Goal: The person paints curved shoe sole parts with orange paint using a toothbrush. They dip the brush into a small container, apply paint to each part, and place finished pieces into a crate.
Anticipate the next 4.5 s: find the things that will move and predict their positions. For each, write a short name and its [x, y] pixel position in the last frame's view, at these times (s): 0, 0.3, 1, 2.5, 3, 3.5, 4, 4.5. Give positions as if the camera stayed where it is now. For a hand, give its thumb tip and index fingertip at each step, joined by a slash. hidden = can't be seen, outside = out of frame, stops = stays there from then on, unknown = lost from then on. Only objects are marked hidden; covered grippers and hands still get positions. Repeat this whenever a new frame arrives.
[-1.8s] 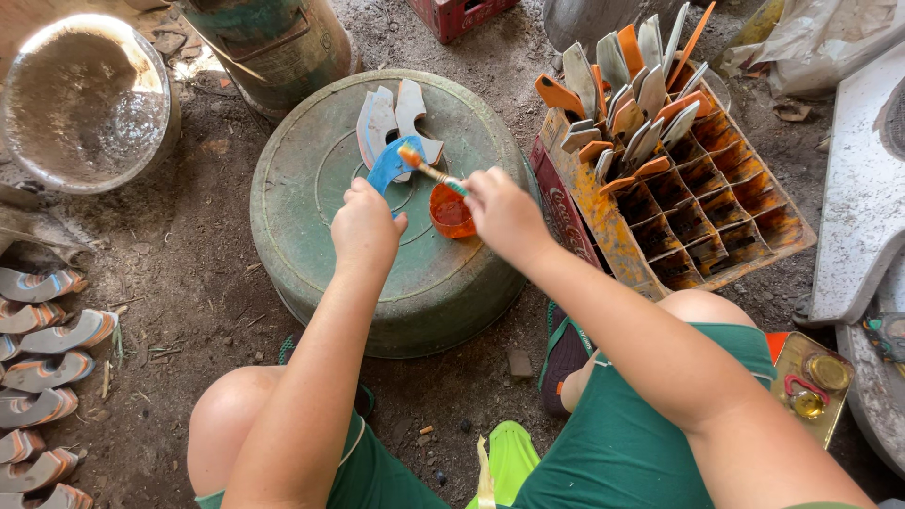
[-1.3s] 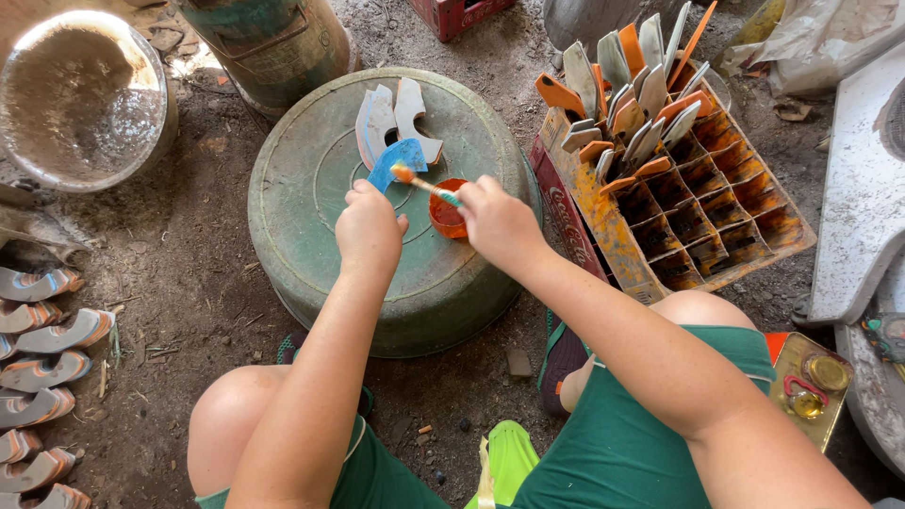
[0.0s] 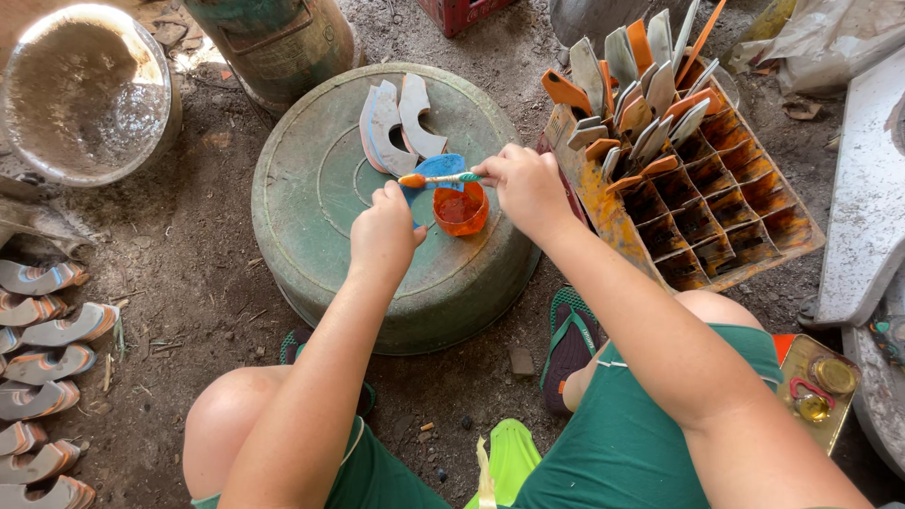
blue curved sole piece: [424, 175] [416, 177] [412, 176] [406, 183] [401, 187] [400, 177] [412, 177] [425, 178]
paint-stained toothbrush with green grip: [448, 178] [459, 167] [492, 153] [501, 140] [478, 187] [504, 171] stops
left hand: [425, 233]/[391, 202] [425, 228]/[388, 199] [419, 228]/[382, 200] [422, 236]/[381, 216] [422, 237]/[378, 220] [422, 229]/[378, 210] [421, 231]/[383, 204] [425, 233]/[395, 201]
right hand: [491, 173]/[482, 173] [492, 175]/[487, 174] [530, 154]/[524, 153] [532, 146]/[528, 142] [504, 178]/[506, 181] [541, 169]/[536, 168] [545, 185]/[537, 177] [537, 174]/[533, 166]

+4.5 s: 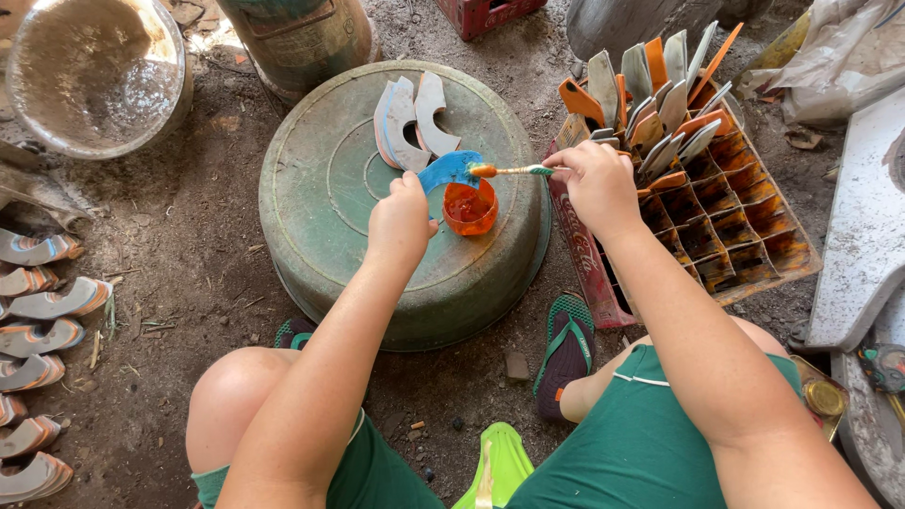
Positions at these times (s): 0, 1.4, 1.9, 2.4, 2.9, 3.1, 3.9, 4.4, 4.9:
blue curved sole piece: [440, 173] [427, 169] [424, 166] [426, 162] [423, 195] [438, 207] [448, 232] [453, 235] [424, 234]
paint-stained toothbrush with green grip: [519, 170] [498, 174] [484, 171] [508, 152] [509, 177] [490, 208] [524, 174] [499, 196] [499, 185]
left hand: [435, 227]/[409, 191] [435, 223]/[398, 199] [437, 217]/[401, 196] [435, 217]/[398, 197] [425, 189]/[421, 200] [421, 192]/[448, 204] [419, 223]/[464, 228] [420, 223]/[471, 234] [389, 226]/[444, 229]
right hand: [551, 177]/[548, 169] [529, 188]/[527, 180] [511, 189]/[509, 184] [528, 174]/[529, 166] [536, 189]/[532, 182] [506, 199]/[507, 198] [556, 184]/[549, 181] [531, 193]/[525, 183] [528, 186]/[523, 182]

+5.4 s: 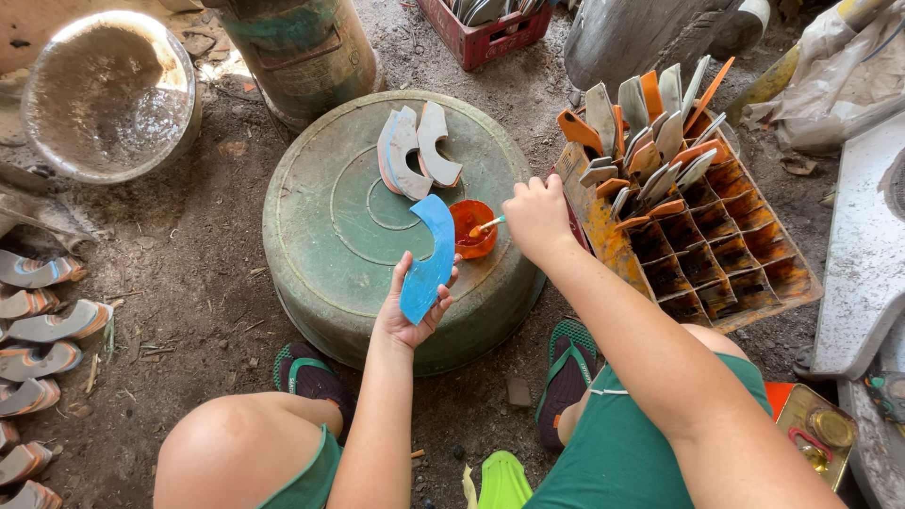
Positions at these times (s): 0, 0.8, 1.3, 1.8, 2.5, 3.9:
paint-stained toothbrush with green grip: [493, 223] [488, 205] [498, 224] [493, 216] [497, 237] [504, 246]
left hand: [403, 252]/[453, 257] [407, 247]/[453, 255] [408, 251]/[453, 259] [404, 252]/[453, 258] [406, 250]/[455, 257] [424, 246]/[462, 249]
right hand: [518, 213]/[520, 215] [514, 204]/[513, 205] [523, 244]/[523, 237] [521, 244]/[520, 236] [514, 252]/[519, 247] [522, 261]/[532, 260]

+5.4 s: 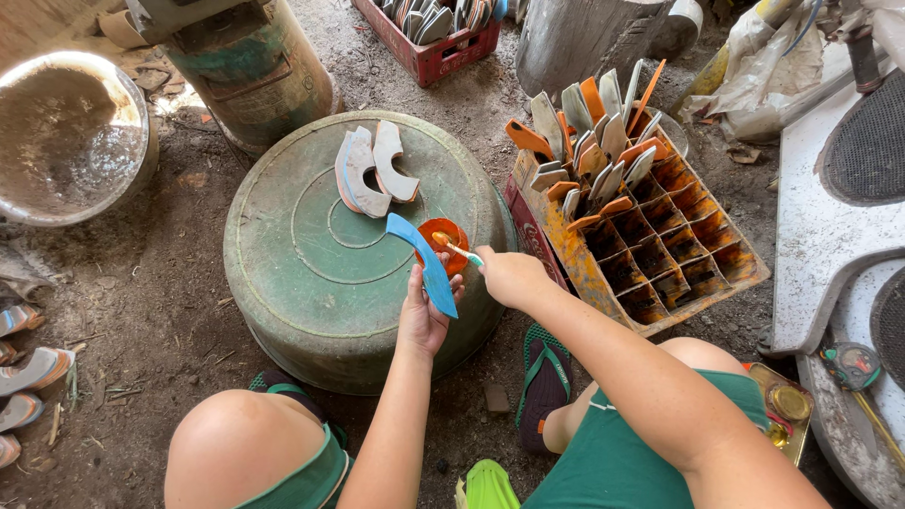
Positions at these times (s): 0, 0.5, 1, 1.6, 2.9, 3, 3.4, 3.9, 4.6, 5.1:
paint-stained toothbrush with green grip: [467, 254] [470, 252] [470, 253] [468, 253] [455, 265] [454, 265] [454, 266] [453, 263] [457, 238] [466, 228]
left hand: [414, 266]/[438, 257] [414, 265]/[437, 256] [434, 262]/[451, 254] [430, 259]/[446, 251] [431, 289]/[434, 271] [436, 291]/[435, 270] [446, 288]/[437, 269] [450, 285]/[438, 269] [448, 288]/[439, 269] [395, 279]/[427, 266]
right hand: [482, 267]/[484, 253] [480, 266]/[483, 244] [480, 267]/[493, 269] [479, 266]/[488, 260] [466, 283]/[476, 244] [464, 281]/[475, 244] [464, 281]/[473, 245] [461, 279]/[475, 246] [466, 255]/[469, 253] [476, 247]/[484, 235]

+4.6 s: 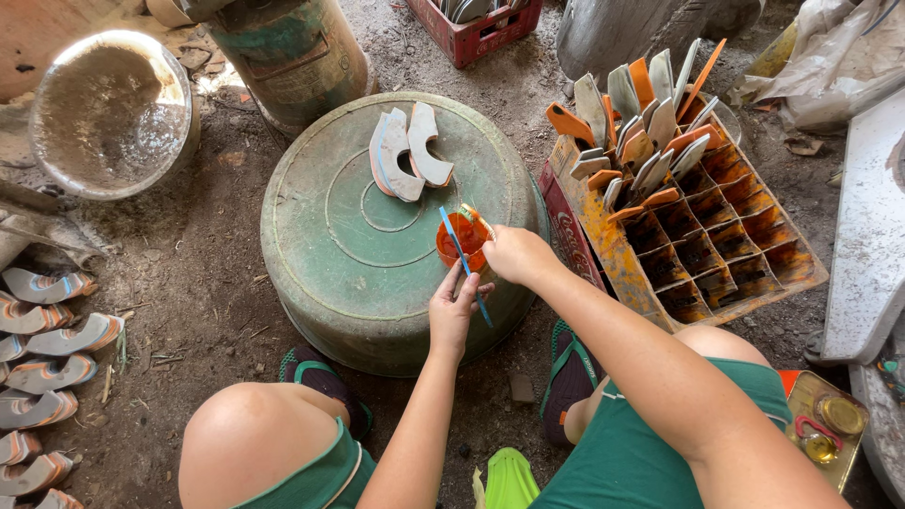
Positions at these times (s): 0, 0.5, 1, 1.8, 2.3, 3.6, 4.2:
blue curved sole piece: [464, 263] [443, 263] [430, 262] [429, 268] [439, 277] [426, 238] [410, 227]
paint-stained toothbrush with green grip: [484, 226] [494, 216] [498, 197] [476, 230] [485, 227] [502, 199] [482, 176]
left hand: [474, 277]/[465, 257] [421, 265]/[453, 254] [398, 260]/[449, 252] [392, 261]/[446, 267] [404, 264]/[460, 279] [392, 220]/[434, 243] [381, 200]/[422, 230]
right hand: [493, 243]/[496, 241] [504, 236]/[512, 223] [514, 215]/[506, 194] [504, 236]/[482, 228] [512, 226]/[491, 221] [525, 209]/[504, 196] [499, 197]/[486, 179]

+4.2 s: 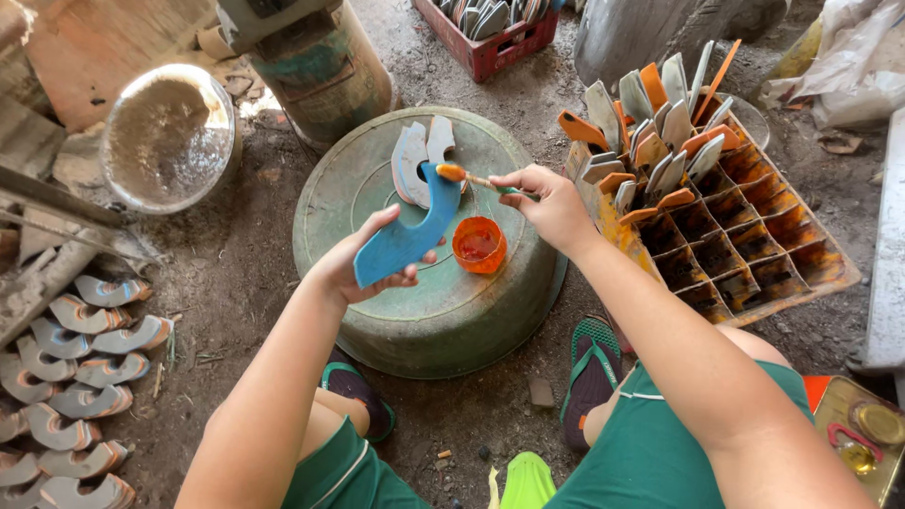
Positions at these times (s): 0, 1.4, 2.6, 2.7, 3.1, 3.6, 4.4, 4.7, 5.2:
blue curved sole piece: [421, 233] [392, 190] [736, 174] [724, 181] [706, 190] [712, 189] [729, 191] [748, 188] [724, 164]
paint-stained toothbrush with green grip: [489, 184] [485, 253] hidden hidden hidden hidden hidden hidden hidden
left hand: [393, 208]/[433, 236] [413, 228]/[370, 192] [702, 160]/[713, 140] [699, 171]/[708, 150] [691, 181]/[695, 164] [713, 163]/[751, 143] [700, 203]/[796, 151] [734, 209]/[809, 145] [719, 163]/[711, 151]
right hand: [507, 203]/[493, 186] [496, 251]/[491, 239] [842, 198]/[854, 194] [834, 199]/[846, 195] [797, 190]/[800, 182] [751, 169]/[755, 164] [711, 185]/[728, 161] [719, 173]/[726, 163] [720, 175]/[732, 160]

